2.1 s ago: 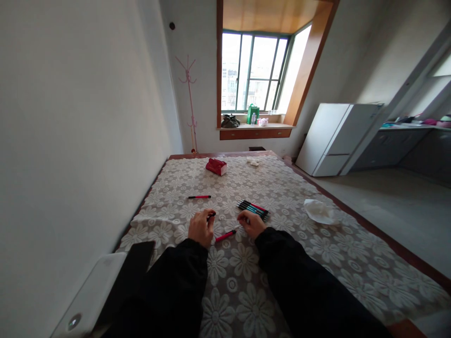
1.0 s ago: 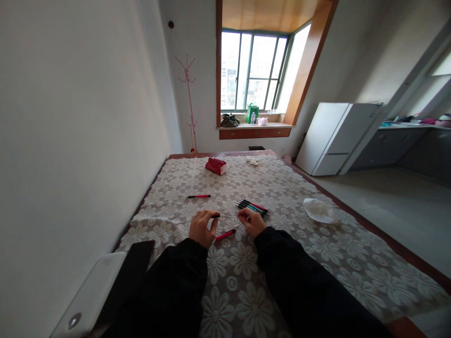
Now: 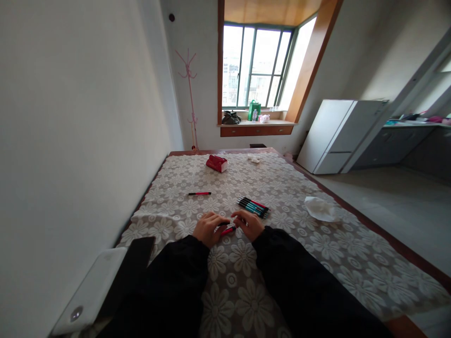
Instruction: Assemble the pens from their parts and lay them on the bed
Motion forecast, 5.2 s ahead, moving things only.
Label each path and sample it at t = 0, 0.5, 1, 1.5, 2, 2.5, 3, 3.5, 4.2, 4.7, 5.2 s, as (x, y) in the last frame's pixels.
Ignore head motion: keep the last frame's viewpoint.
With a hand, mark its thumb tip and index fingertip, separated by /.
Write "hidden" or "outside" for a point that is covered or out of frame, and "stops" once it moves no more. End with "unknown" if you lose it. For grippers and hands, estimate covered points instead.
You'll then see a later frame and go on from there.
red pen barrel: (227, 231) (227, 231) (227, 231) (227, 231) (227, 231) (227, 231) (227, 231) (233, 222) (243, 208) (238, 212) (232, 218)
black pen grip section: (223, 223) (221, 220) (218, 219) (220, 221) (221, 220) (220, 221) (219, 220) (216, 217) (216, 216) (219, 219) (220, 222)
left hand: (226, 227)/(230, 223) (223, 223)/(227, 219) (219, 221)/(223, 217) (221, 223)/(225, 220) (222, 224)/(227, 220) (222, 223)/(227, 220) (221, 223)/(226, 219) (219, 219)/(223, 215) (218, 219)/(222, 215) (220, 222)/(225, 217) (222, 225)/(225, 218)
right hand: (235, 220)/(231, 218) (237, 216)/(233, 211) (239, 220)/(237, 220) (237, 217)/(235, 217) (236, 217)/(235, 216) (235, 218)/(234, 217) (237, 222)/(233, 209) (239, 223)/(237, 219) (246, 209)/(247, 205) (244, 212)/(244, 208) (240, 216)/(239, 213)

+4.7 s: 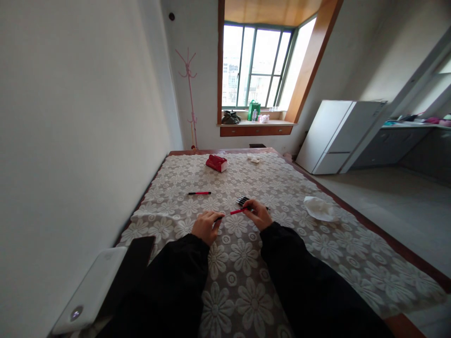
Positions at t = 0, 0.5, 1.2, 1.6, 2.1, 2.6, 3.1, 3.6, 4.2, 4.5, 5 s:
red pen barrel: (238, 211) (232, 217) (232, 218) (232, 218) (231, 217) (230, 216) (232, 218) (234, 213) stops
right hand: (244, 211)/(244, 207) (240, 215)/(239, 212) (238, 214)/(238, 219) (239, 215)/(238, 217) (238, 216)/(240, 221) (239, 215)/(237, 211) (242, 210)/(250, 221) (244, 208)/(250, 218) stops

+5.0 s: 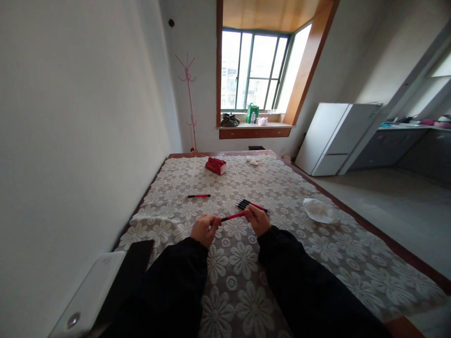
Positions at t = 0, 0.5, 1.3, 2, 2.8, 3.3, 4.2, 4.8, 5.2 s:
red pen barrel: (236, 215) (236, 215) (236, 214) (238, 222) (260, 205) stops
left hand: (220, 218)/(221, 226) (222, 219)/(221, 220) (222, 222)/(222, 225) (218, 222)/(219, 212) (218, 224)/(218, 219) (218, 224)/(219, 218) (218, 224)/(219, 219) (214, 220)/(216, 218) (201, 213)/(200, 205)
right hand: (246, 209)/(248, 218) (246, 208)/(248, 219) (250, 206)/(247, 216) (246, 222)/(246, 219) (268, 206)/(267, 205) (268, 207)/(266, 207) (265, 201)/(264, 206) (206, 199)/(203, 195) (209, 205)/(209, 200)

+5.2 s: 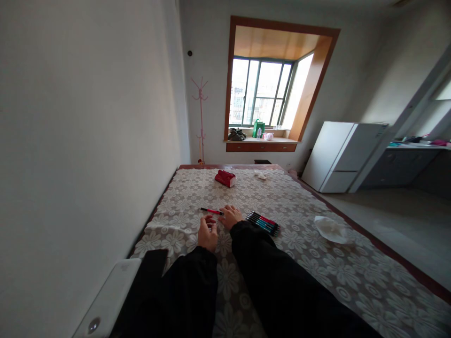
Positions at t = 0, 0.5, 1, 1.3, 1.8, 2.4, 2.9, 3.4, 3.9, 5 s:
red pen barrel: (215, 212) (234, 227) (244, 227) (243, 228) (245, 229) (244, 229) (245, 228) (247, 230) (258, 240) (254, 240)
black pen grip section: (204, 209) (225, 229) (234, 229) (235, 229) (235, 230) (233, 229) (234, 228) (238, 231) (240, 238) (237, 239)
left hand: (213, 225)/(211, 217) (221, 224)/(221, 223) (231, 232)/(231, 231) (231, 232)/(231, 232) (231, 233)/(231, 232) (231, 231)/(229, 232) (230, 231)/(230, 230) (232, 234)/(233, 232) (238, 240)/(238, 242) (240, 246)/(239, 236)
right hand: (219, 218)/(219, 212) (242, 225)/(244, 223) (258, 221)/(249, 223) (258, 223)/(246, 224) (261, 226)/(250, 229) (261, 228)/(251, 231) (261, 229)/(257, 232) (251, 223)/(242, 230) (245, 233)/(249, 247) (241, 233)/(248, 248)

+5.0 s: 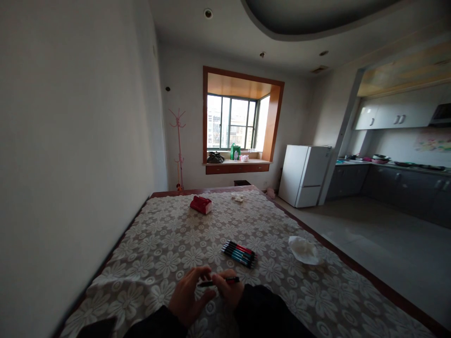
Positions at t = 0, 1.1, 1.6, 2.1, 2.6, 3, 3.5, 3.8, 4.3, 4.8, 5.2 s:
red pen barrel: (225, 281) (225, 284) (221, 285) (211, 276) (215, 278) (216, 272) (224, 269) (223, 270) hidden hidden hidden
black pen grip section: (206, 284) hidden hidden hidden hidden (201, 277) (196, 276) (196, 273) (199, 282) stops
left hand: (212, 291)/(211, 277) (210, 286)/(211, 288) (208, 284)/(209, 292) (204, 277)/(205, 280) (201, 279)/(207, 278) (201, 282)/(206, 273) (196, 279)/(203, 273) (196, 276)/(201, 272) (201, 284)/(206, 277) (191, 286)/(202, 277) (200, 287)/(205, 278)
right hand: (212, 274)/(222, 292) (210, 279)/(220, 294) (207, 289)/(215, 292) (216, 265)/(214, 278) (219, 280)/(213, 274) (221, 274)/(215, 276) (228, 270)/(224, 270) (225, 271)/(223, 273) (229, 270)/(226, 271) (224, 275)/(222, 277) (222, 277)/(220, 277)

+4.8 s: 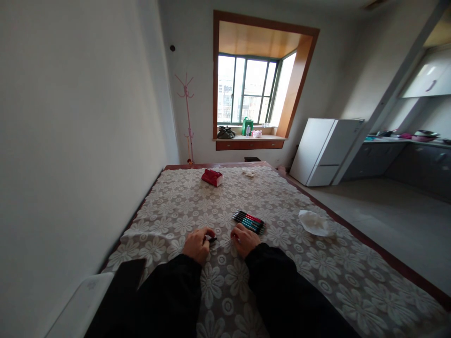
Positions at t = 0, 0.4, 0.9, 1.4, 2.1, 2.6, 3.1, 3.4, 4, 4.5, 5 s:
red pen barrel: hidden hidden (223, 244) (226, 241) (228, 243) (226, 249) (226, 249) (226, 249) (226, 249) (226, 249) (230, 235)
left hand: (205, 243)/(214, 237) (213, 244)/(217, 237) (211, 241)/(217, 235) (209, 244)/(216, 236) (210, 244)/(217, 236) (217, 248)/(223, 240) (217, 246)/(221, 243) (217, 245)/(221, 241) (220, 244)/(222, 240) (215, 239)/(218, 237) (215, 239)/(218, 238)
right hand: (234, 237)/(232, 238) (232, 238)/(231, 238) (226, 247)/(220, 242) (230, 241)/(222, 242) (228, 245)/(225, 242) (234, 236)/(229, 236) (230, 241)/(229, 240) (230, 240)/(228, 241) (227, 240)/(226, 241) (224, 249)/(224, 240) (230, 236)/(229, 236)

